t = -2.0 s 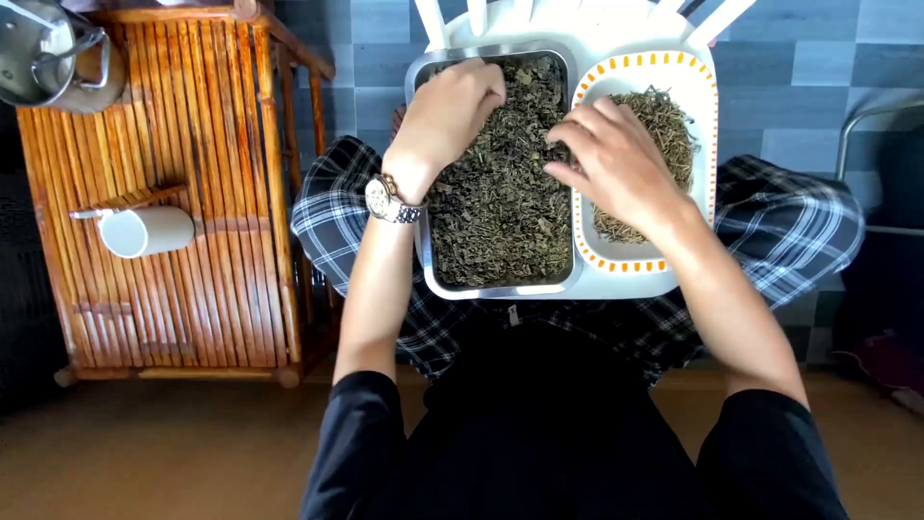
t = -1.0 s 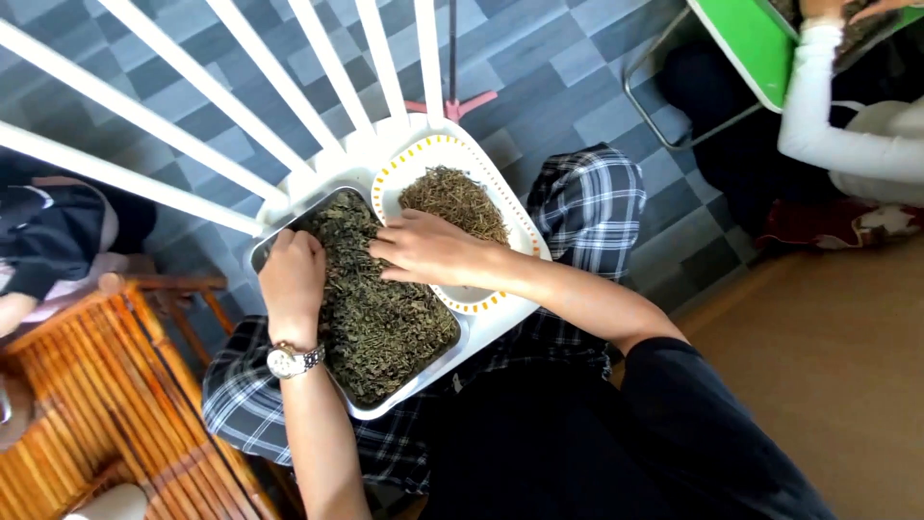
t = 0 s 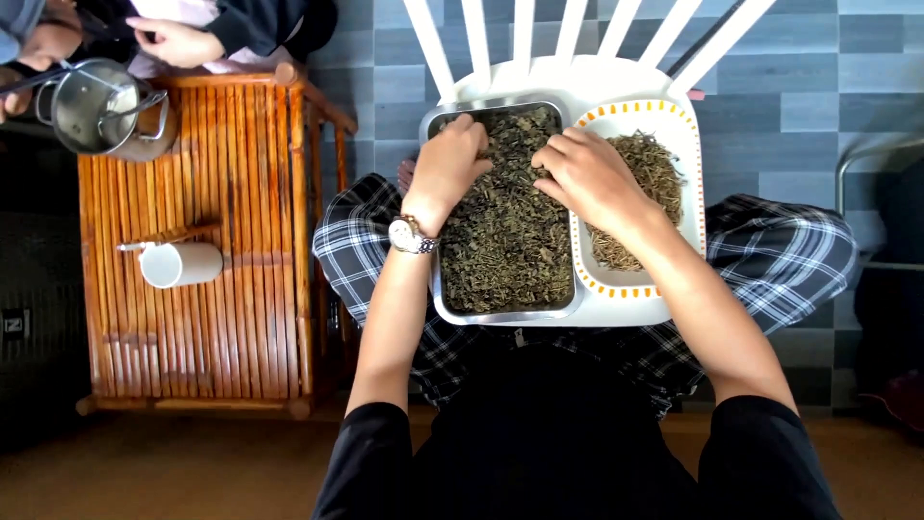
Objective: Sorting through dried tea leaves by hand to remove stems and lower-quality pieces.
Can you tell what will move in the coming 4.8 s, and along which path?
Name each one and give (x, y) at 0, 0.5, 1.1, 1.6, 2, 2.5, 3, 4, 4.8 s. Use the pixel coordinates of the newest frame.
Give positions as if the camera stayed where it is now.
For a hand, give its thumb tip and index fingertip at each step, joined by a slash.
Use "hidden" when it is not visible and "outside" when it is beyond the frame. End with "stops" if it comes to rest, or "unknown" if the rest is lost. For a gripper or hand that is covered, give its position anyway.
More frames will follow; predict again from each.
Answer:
small dried tea stem: hidden hidden hidden hidden (498, 156) (531, 149) (586, 180) hidden hidden
left hand: (489, 167)/(479, 153) (489, 158)/(488, 159) (483, 154)/(487, 157) (497, 169)/(491, 160) (503, 169)/(491, 165) (508, 165)/(503, 165) (515, 173)/(506, 148) (516, 156)/(511, 157) (503, 159)/(496, 164)
right hand: (539, 185)/(542, 166) (515, 164)/(517, 151) (505, 165)/(508, 158) (506, 170)/(509, 161) (510, 176)/(511, 167) (534, 168)/(537, 176) (589, 187)/(588, 183) (570, 210)/(577, 185) (519, 181)/(519, 170)

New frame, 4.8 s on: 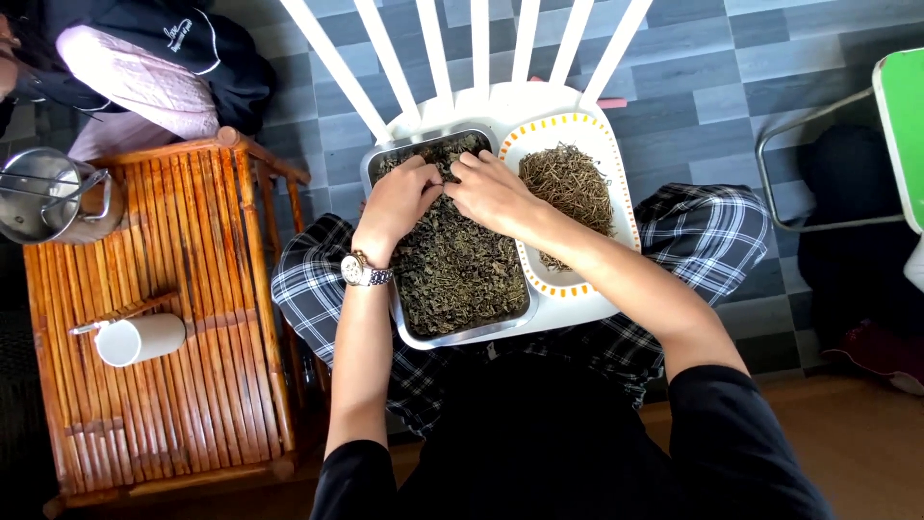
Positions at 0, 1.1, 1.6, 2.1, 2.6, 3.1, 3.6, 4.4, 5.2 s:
small dried tea stem: hidden hidden hidden hidden hidden (440, 185) (514, 192) hidden hidden
left hand: (436, 185)/(432, 190) (439, 178)/(426, 194) (432, 191)/(420, 197) (416, 190)/(412, 195) (424, 191)/(412, 196) (437, 188)/(424, 195) (432, 195)/(424, 191) (462, 185)/(463, 174) (439, 178)/(439, 184)
right hand: (457, 203)/(456, 193) (470, 191)/(473, 194) (453, 207)/(458, 199) (458, 200)/(468, 201) (465, 195)/(473, 196) (449, 190)/(453, 186) (517, 189)/(519, 187) (562, 239)/(571, 241) (533, 230)/(543, 232)

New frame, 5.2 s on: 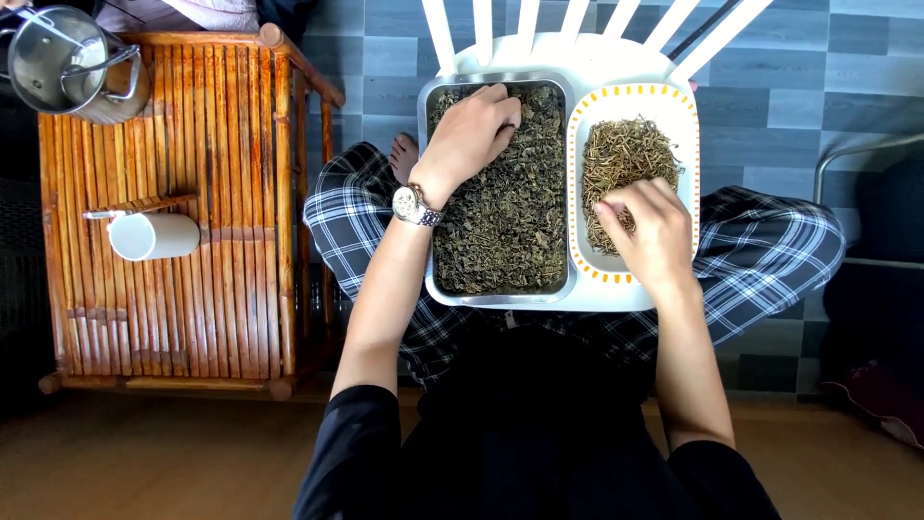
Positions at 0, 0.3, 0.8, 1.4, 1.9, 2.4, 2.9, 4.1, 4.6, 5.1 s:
left hand: (505, 125)/(505, 132) (521, 135)/(519, 144) (526, 139)/(525, 147) (515, 146)/(507, 144) (510, 137)/(511, 147) (523, 139)/(511, 144) (540, 149)/(536, 138) (515, 155)/(538, 142) (522, 129)/(529, 118) (511, 113)/(518, 101)
right hand: (597, 202)/(609, 208) (558, 172)/(576, 167) (538, 137)/(545, 145) (635, 188)/(640, 193) (628, 203)/(636, 207) (596, 182)/(598, 181) (544, 150)/(543, 148) (623, 210)/(630, 209) (545, 213)/(556, 174) (529, 188)/(529, 149)

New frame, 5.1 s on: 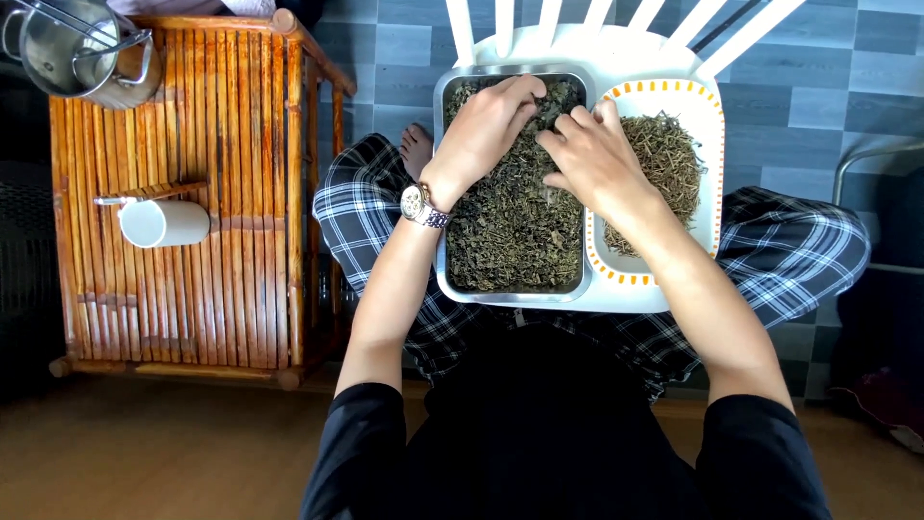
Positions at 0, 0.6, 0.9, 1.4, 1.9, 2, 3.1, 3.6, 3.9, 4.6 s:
left hand: (534, 107)/(541, 95) (524, 101)/(529, 95) (514, 106)/(510, 122) (517, 184)/(498, 153) (510, 182)/(497, 151) (513, 178)/(501, 143) (497, 141)/(494, 140) (493, 134)/(495, 144) (497, 129)/(493, 142) (491, 124)/(490, 132)
right hand: (547, 184)/(549, 144) (526, 170)/(531, 154) (529, 158)/(537, 160) (636, 175)/(638, 188) (549, 175)/(551, 163) (534, 178)/(527, 155) (513, 165)/(524, 145) (520, 150)/(528, 151) (523, 160)/(526, 144) (520, 153)/(525, 141)

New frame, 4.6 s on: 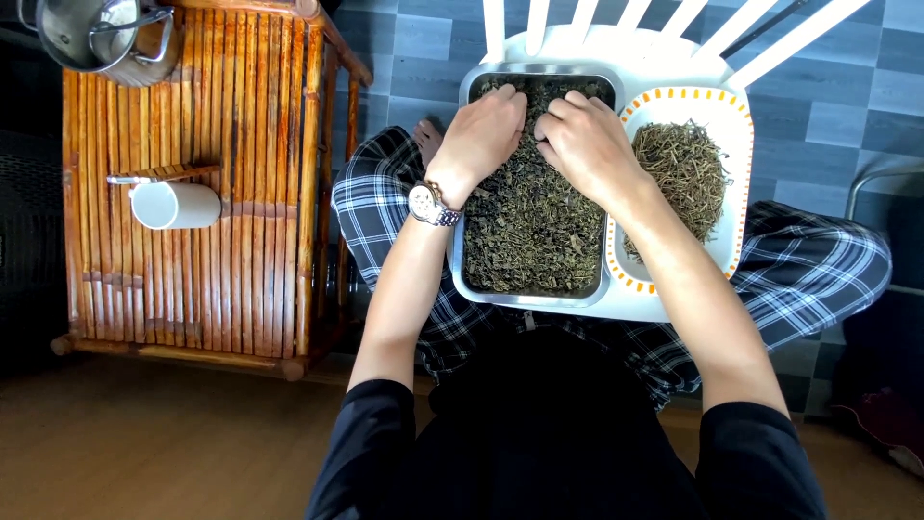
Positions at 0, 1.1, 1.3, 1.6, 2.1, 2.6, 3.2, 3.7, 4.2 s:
left hand: (512, 119)/(511, 128) (509, 119)/(508, 125) (513, 115)/(511, 124) (510, 116)/(510, 124) (517, 117)/(512, 129) (552, 143)/(544, 147) (561, 146)/(560, 151) (566, 164)/(565, 170) (536, 179)/(542, 169)
right hand: (540, 150)/(546, 139) (538, 151)/(540, 141) (538, 146)/(541, 144) (534, 149)/(534, 136) (561, 137)/(566, 140) (561, 140)/(565, 141) (575, 147)/(579, 149) (636, 180)/(636, 180) (672, 233)/(680, 214)

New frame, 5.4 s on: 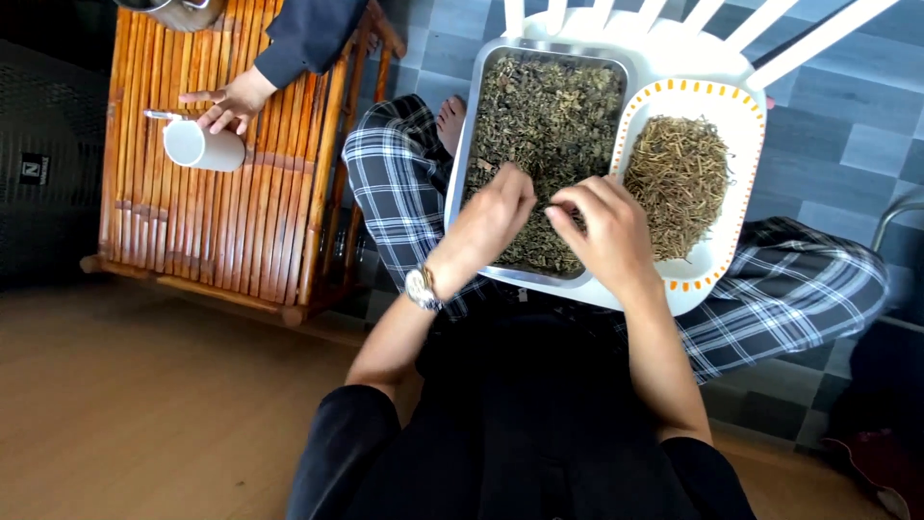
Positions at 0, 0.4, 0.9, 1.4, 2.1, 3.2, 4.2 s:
left hand: (533, 200)/(529, 202) (510, 226)/(506, 235) (507, 229)/(504, 238) (547, 232)/(555, 231) (546, 256)/(548, 174) (575, 162)/(573, 129) (558, 149)/(565, 138)
right hand: (548, 208)/(554, 203) (542, 192)/(547, 184) (540, 185)/(545, 186) (617, 208)/(619, 204) (641, 226)/(641, 216) (622, 226)/(630, 218) (608, 193)/(612, 180)

